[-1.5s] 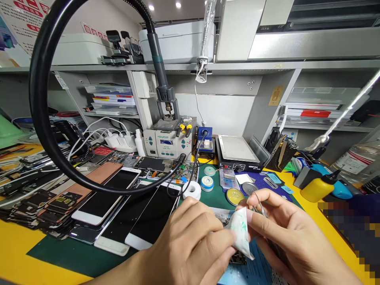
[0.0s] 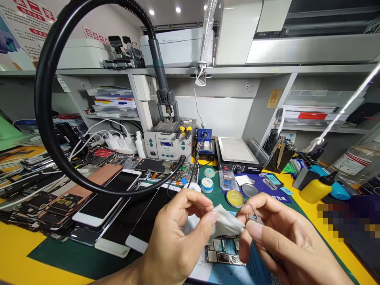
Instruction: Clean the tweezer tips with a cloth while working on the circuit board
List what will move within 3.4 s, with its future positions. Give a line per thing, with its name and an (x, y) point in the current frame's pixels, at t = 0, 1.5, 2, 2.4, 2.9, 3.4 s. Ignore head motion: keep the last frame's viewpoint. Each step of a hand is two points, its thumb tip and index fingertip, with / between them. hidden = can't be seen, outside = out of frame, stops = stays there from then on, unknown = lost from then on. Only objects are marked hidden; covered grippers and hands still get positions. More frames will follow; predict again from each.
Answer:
white cleaning cloth: (224, 222) (227, 224) (225, 225) (223, 222) (230, 222) (238, 250)
metal tweezers: (256, 219) (261, 225) (267, 228) (266, 221) (265, 214) (281, 221)
left hand: (217, 214)/(211, 211) (218, 219)/(218, 227) (216, 213)/(216, 220) (217, 212)/(216, 220) (232, 221)/(225, 219) (265, 227)/(246, 221)
right hand: (244, 219)/(241, 220) (238, 218)/(246, 218) (244, 224)/(250, 222) unknown

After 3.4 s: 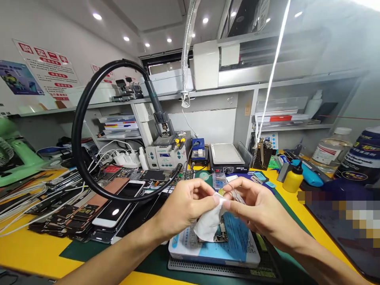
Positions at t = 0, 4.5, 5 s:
white cleaning cloth: (210, 219) (204, 209) (212, 210)
left hand: (225, 201)/(218, 202) (201, 204)/(200, 210) (214, 204)/(214, 216)

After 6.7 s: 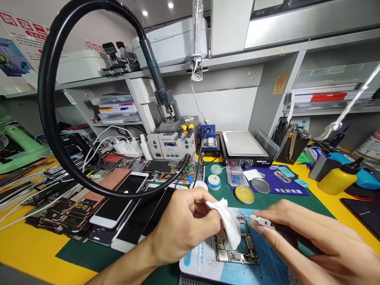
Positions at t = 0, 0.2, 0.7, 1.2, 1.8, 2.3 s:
white cleaning cloth: (229, 222) (233, 223) (237, 228) (236, 241) (237, 227) (241, 220)
metal tweezers: (265, 223) (266, 223) (259, 231) (256, 235) (269, 224) (262, 222)
left hand: (225, 213)/(221, 217) (233, 218)/(233, 223) (240, 225)/(235, 225) (234, 238)/(223, 227) (235, 223)/(234, 224) (242, 212)/(241, 217)
right hand: (264, 228)/(258, 220) (263, 229)/(257, 222) (254, 239)/(251, 223) (257, 242)/(252, 226) (259, 231)/(257, 229) (254, 232)/(251, 225)

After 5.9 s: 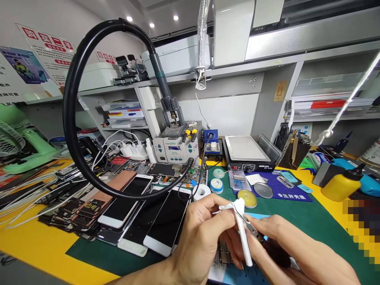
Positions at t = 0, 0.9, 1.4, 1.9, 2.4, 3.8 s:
white cleaning cloth: (241, 224) (245, 226) (238, 217) (240, 227) (248, 219) (247, 223)
metal tweezers: hidden hidden hidden hidden (288, 210) (267, 221)
left hand: (240, 208)/(241, 220) (247, 211)/(249, 223) (232, 216)/(250, 219) (235, 207)/(247, 221) (239, 213)/(242, 222) (237, 211)/(238, 229)

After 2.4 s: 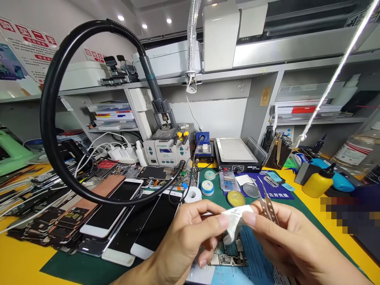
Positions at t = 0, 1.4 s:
metal tweezers: (269, 209) (251, 220)
left hand: (226, 215)/(229, 223) (224, 212)/(226, 230)
right hand: (243, 209)/(267, 237) (246, 228)/(239, 218)

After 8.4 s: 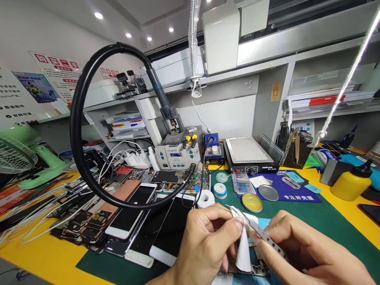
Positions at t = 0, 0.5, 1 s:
white cleaning cloth: (243, 240) (244, 234) (249, 234)
left hand: (244, 218)/(243, 236) (240, 215)/(243, 229) (241, 223)/(247, 230)

